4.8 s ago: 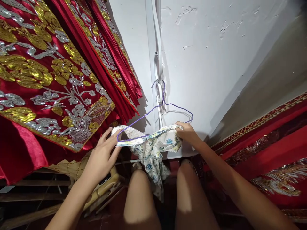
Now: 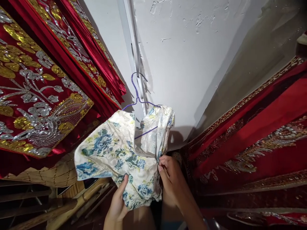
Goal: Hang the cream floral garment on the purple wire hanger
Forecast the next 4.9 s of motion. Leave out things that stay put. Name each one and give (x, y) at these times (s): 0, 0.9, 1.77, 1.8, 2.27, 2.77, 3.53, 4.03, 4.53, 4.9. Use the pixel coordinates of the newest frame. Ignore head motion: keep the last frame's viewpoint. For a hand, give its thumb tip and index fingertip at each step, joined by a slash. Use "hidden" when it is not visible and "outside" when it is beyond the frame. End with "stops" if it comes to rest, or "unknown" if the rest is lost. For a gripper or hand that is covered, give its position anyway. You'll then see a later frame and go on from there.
cream floral garment: (132, 157) (139, 141) (138, 138) (138, 138) (139, 137) (141, 135) (142, 135) (153, 151) (150, 179) (147, 159)
purple wire hanger: (141, 115) (137, 108) stops
left hand: (127, 175)/(132, 166) (144, 170)/(140, 167) (149, 162)/(150, 167) (149, 162)/(149, 167) (156, 165)/(156, 169) (143, 150)/(144, 147) unknown
right hand: (161, 167)/(158, 160) (154, 168)/(158, 166) (150, 117)/(158, 113) (151, 117)/(158, 113) (142, 126)/(146, 127) (145, 124)/(146, 134) (147, 148)/(152, 157) (172, 160)/(171, 171) (149, 148)/(147, 156) (157, 130)/(149, 122)

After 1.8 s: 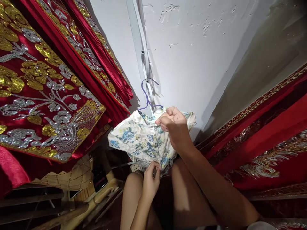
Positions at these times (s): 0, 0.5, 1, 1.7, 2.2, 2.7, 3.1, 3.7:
cream floral garment: (149, 142) (149, 141) (152, 139) (152, 138) (163, 154) (165, 183) (159, 162) (151, 151)
left hand: (159, 166)/(160, 170) (167, 168)/(167, 173) (154, 154)/(155, 150) unknown
right hand: (163, 121)/(171, 116) (153, 129)/(156, 130) (156, 128)/(158, 138) (159, 151)/(164, 160) (183, 163)/(183, 175) (162, 152)/(159, 160) (168, 133)/(160, 125) (170, 132)/(175, 132)

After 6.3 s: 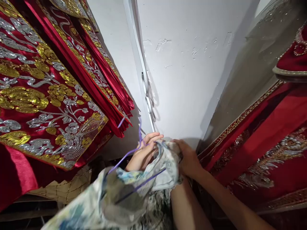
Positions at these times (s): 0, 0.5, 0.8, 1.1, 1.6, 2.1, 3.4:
cream floral garment: (134, 195) (140, 156) (145, 157) (144, 161) (146, 160) (154, 149) (153, 146)
purple wire hanger: (139, 163) (148, 128) (153, 127) stops
left hand: (153, 139)/(158, 135) (146, 172)/(140, 166) (152, 180)/(147, 173) (156, 185)/(151, 176) (149, 181)/(142, 175) (163, 181)/(160, 177) (152, 160)/(153, 158)
right hand: (171, 159)/(169, 142) (178, 144)/(179, 125) (181, 175)/(182, 169) (162, 176)/(162, 173) (170, 173)/(169, 176) (166, 178)/(165, 181) (159, 135)/(155, 137)

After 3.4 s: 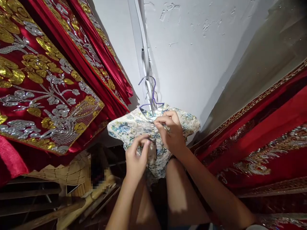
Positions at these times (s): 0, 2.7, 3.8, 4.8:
cream floral garment: (153, 134) (160, 157) (154, 157) (160, 153)
purple wire hanger: (153, 110) (153, 110) (162, 115) (163, 113)
left hand: (151, 148)/(152, 146) (142, 174)/(142, 172) (108, 128)/(115, 119) (132, 117)/(124, 130)

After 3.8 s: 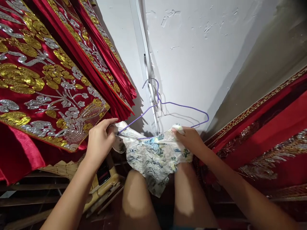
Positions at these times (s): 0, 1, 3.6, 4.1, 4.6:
cream floral garment: (154, 157) (160, 153) hidden (138, 159) (145, 152)
left hand: (113, 128)/(118, 120) (134, 118)/(127, 130) unknown
right hand: (172, 130)/(183, 138) (190, 138)/(192, 114) unknown

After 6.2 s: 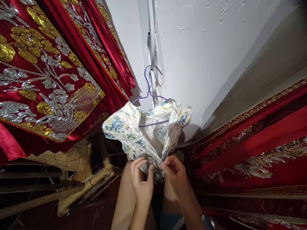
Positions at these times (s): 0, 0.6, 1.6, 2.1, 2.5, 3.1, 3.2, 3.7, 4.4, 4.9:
cream floral garment: (148, 137) (151, 132) (148, 135) stops
left hand: (149, 165)/(145, 163) (156, 165)/(158, 166) (157, 166)/(158, 169) (158, 168)/(158, 170) (158, 167)/(158, 170) (158, 167)/(158, 171) (158, 166)/(158, 171) (158, 167)/(157, 171) (156, 169)/(156, 174) (158, 170)/(157, 176)
right hand: (163, 163)/(165, 165) (159, 166)/(158, 166) (162, 163)/(160, 163) (161, 161)/(161, 161) (161, 157)/(165, 156) (161, 151)/(167, 152) (161, 149)/(167, 150) (161, 143)/(166, 147) (159, 130)/(166, 133) (160, 119)/(169, 120)

